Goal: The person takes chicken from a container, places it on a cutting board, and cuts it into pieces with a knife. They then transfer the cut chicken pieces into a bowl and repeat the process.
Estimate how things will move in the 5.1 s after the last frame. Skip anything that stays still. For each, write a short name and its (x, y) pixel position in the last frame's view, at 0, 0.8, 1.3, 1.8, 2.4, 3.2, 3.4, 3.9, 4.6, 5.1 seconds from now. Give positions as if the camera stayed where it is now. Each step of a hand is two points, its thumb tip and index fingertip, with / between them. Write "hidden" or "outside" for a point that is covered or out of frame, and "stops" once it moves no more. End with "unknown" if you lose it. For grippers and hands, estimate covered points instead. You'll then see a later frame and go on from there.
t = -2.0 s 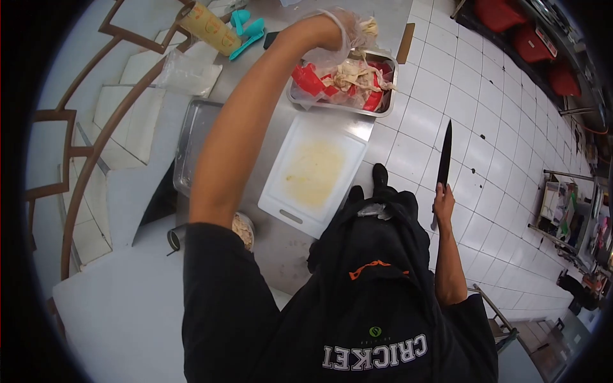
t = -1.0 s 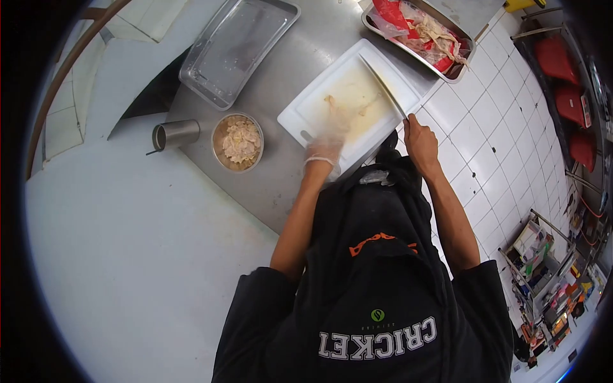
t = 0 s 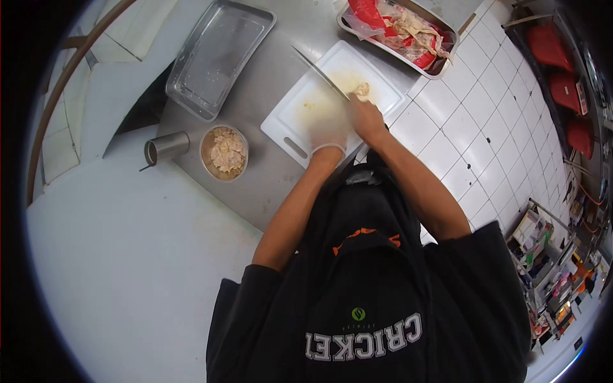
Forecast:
long kitchen knife: (329, 81) (360, 107) (366, 124) (373, 92) (384, 79) (361, 119) (322, 87) (375, 100) (362, 117) (367, 110)
handful of raw chicken strips: (340, 105) (345, 124) (348, 116) (349, 101) (338, 115) (352, 113) (349, 109) (343, 127) (320, 119) (322, 113)
left hand: (340, 127)/(338, 128) (329, 129)/(338, 134) (338, 126)/(331, 122) (353, 99)/(346, 97) (334, 93)/(336, 96) (351, 125)/(344, 126) (350, 124)/(343, 124) (340, 118)/(345, 119) (314, 134)/(309, 128) (297, 123)/(284, 122)
right hand: (353, 112)/(356, 110) (377, 135)/(383, 134) (385, 154)/(391, 154) (389, 121)/(394, 123) (401, 105)/(405, 106) (385, 145)/(391, 143) (346, 110)/(353, 107) (393, 129)/(399, 130) (383, 148)/(381, 141) (379, 141)/(382, 136)

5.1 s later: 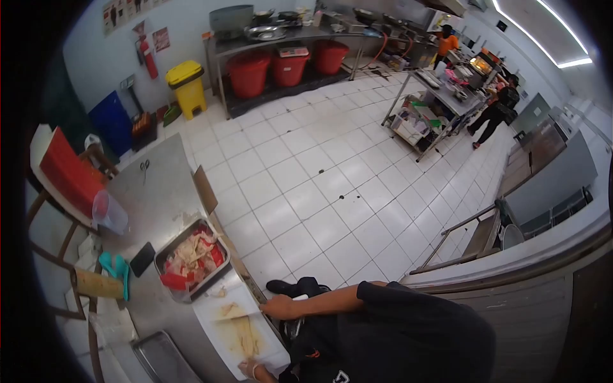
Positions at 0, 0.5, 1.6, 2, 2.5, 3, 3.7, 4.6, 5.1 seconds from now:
long kitchen knife: (243, 314) (237, 315) (260, 310) (249, 330) (238, 332) (217, 327) (231, 298) (239, 304) (243, 303)
handful of raw chicken strips: (245, 335) (240, 333) (239, 336) (239, 339) (238, 335) (233, 338) (228, 322) (224, 334) (241, 320)
left hand: (246, 355)/(243, 362) (269, 330)/(257, 330) (262, 336)/(253, 333) (264, 346)/(256, 342) (260, 343)/(257, 339) (240, 349)/(238, 350) (229, 330)/(229, 333) (219, 332)/(221, 332) (246, 331)/(251, 331)
right hand: (269, 313)/(267, 309) (257, 310)/(259, 305) (285, 307)/(282, 301) (271, 327)/(271, 322) (260, 328)/(260, 322) (238, 326)/(239, 321) (255, 306)/(260, 303) (262, 306)/(269, 304) (269, 303)/(272, 298)

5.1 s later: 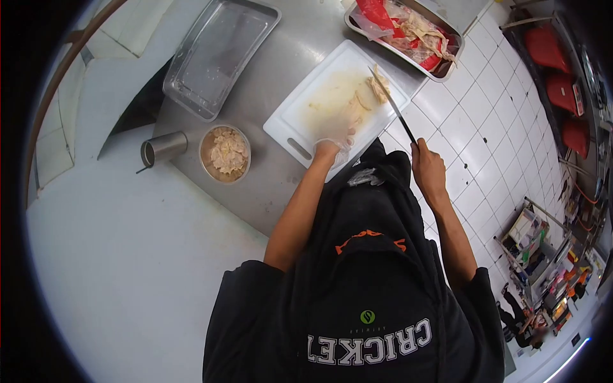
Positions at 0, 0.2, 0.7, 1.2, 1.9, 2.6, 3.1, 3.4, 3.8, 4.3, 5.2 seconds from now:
long kitchen knife: (397, 111) (371, 121) (332, 80) (381, 110) (388, 94) (361, 126) (319, 108) (398, 127) (378, 131) (374, 124) (358, 102)
handful of raw chicken strips: (360, 109) (360, 110) (371, 87) (349, 114) (367, 97) (334, 129) (336, 128) (332, 127) (354, 110) (360, 118) (239, 153)
left hand: (348, 119)/(348, 124) (349, 123)/(346, 127) (349, 122)/(342, 125) (341, 115)/(336, 108) (361, 95)/(356, 84) (318, 146)/(318, 131) (330, 151)/(334, 132) (328, 146)/(321, 130) (341, 133)/(334, 126) (358, 122)/(349, 97) (227, 129)/(222, 124)
right hand: (411, 146)/(417, 148) (393, 151)/(399, 151) (354, 110)/(360, 107) (396, 142)/(401, 143) (401, 127)/(405, 130) (387, 155)/(393, 153) (348, 128)/(352, 124) (415, 158)/(419, 156) (402, 148)/(405, 147) (389, 148)/(394, 149) (381, 137)/(379, 132)

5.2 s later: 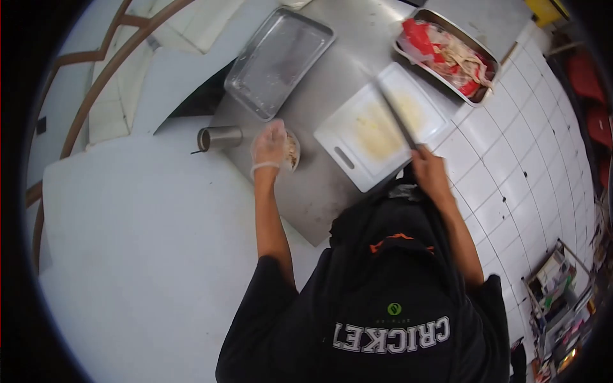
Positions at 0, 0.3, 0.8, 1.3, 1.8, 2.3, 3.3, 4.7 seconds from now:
long kitchen knife: (398, 120) (493, 139) (511, 140) (510, 111) (499, 123) (406, 130) (372, 116) (425, 102)
handful of raw chicken strips: hidden hidden hidden (478, 38) (503, 37) (388, 141) (365, 138) (405, 115)
left hand: (282, 128)/(278, 124) (355, 47)/(358, 39) (458, 59)/(457, 52) (472, 34)/(474, 32) (511, 45)/(493, 44) (392, 138)/(389, 146) (358, 145)/(359, 154) (414, 121)/(412, 126)
right hand: (416, 153)/(415, 149) (485, 163)/(485, 167) (501, 161)/(497, 165) (505, 134)/(501, 137) (493, 147)/(489, 151) (424, 154)/(431, 155) (391, 141)/(396, 140) (435, 133)/(439, 134)

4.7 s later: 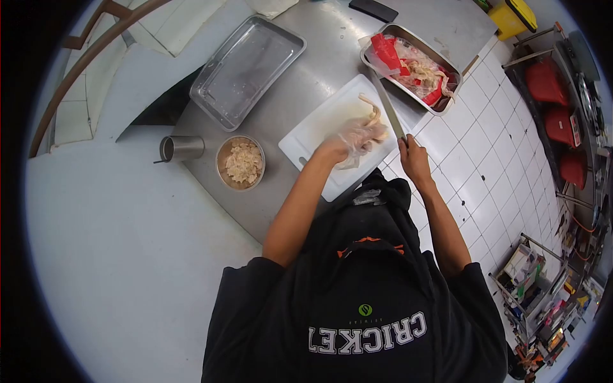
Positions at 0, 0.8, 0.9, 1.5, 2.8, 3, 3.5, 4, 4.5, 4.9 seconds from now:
long kitchen knife: (391, 112) (368, 145) (347, 123) (360, 122) (377, 134) (383, 125) (364, 137) (332, 118) (359, 146) (363, 123)
handful of raw chicken strips: (374, 123) (357, 140) (358, 144) (352, 151) (356, 145) (367, 140) (350, 147) (352, 151) (347, 151) (354, 141)
left hand: (383, 129)/(380, 134) (353, 156)/(350, 159) (355, 157)/(352, 157) (348, 148)/(349, 147) (354, 141)/(355, 138) (362, 134)/(357, 134) (342, 152)/(335, 153) (348, 161)/(348, 156) (345, 156)/(343, 156) (352, 135)/(355, 135)
right hand: (400, 141)/(403, 141) (386, 171)/(391, 167) (367, 149)/(371, 144) (376, 145)/(382, 144) (387, 161)/(390, 162) (389, 156)/(393, 159) (382, 163)/(387, 163) (353, 143)/(358, 139) (379, 170)/(385, 169) (378, 152)/(383, 152)

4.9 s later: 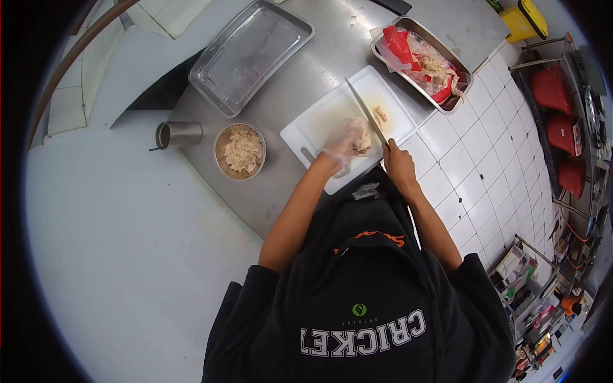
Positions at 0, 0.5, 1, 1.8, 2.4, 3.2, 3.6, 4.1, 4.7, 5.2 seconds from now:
long kitchen knife: (370, 117) (372, 135) (344, 121) (342, 117) (384, 135) (378, 131) (385, 135) (362, 136) (345, 120) (357, 137)
handful of raw chicken strips: (361, 135) (356, 138) (362, 134) (353, 150) (380, 112) (361, 135) (355, 141) stops
left hand: (359, 128)/(362, 129) (351, 146)/(343, 146) (355, 150)/(355, 147) (345, 161)/(343, 159) (372, 112)/(374, 102) (353, 139)/(351, 140) (340, 151)/(333, 145) (346, 153)/(349, 145) (347, 156)/(348, 149) (348, 151)/(348, 141)
right hand: (384, 147)/(389, 148) (389, 162)/(395, 161) (363, 148)/(370, 146) (360, 141)/(367, 138) (391, 150)/(396, 150) (393, 159)/(398, 158) (402, 168)/(407, 169) (381, 162)/(386, 162) (361, 149)/(367, 147) (373, 167)/(378, 165)

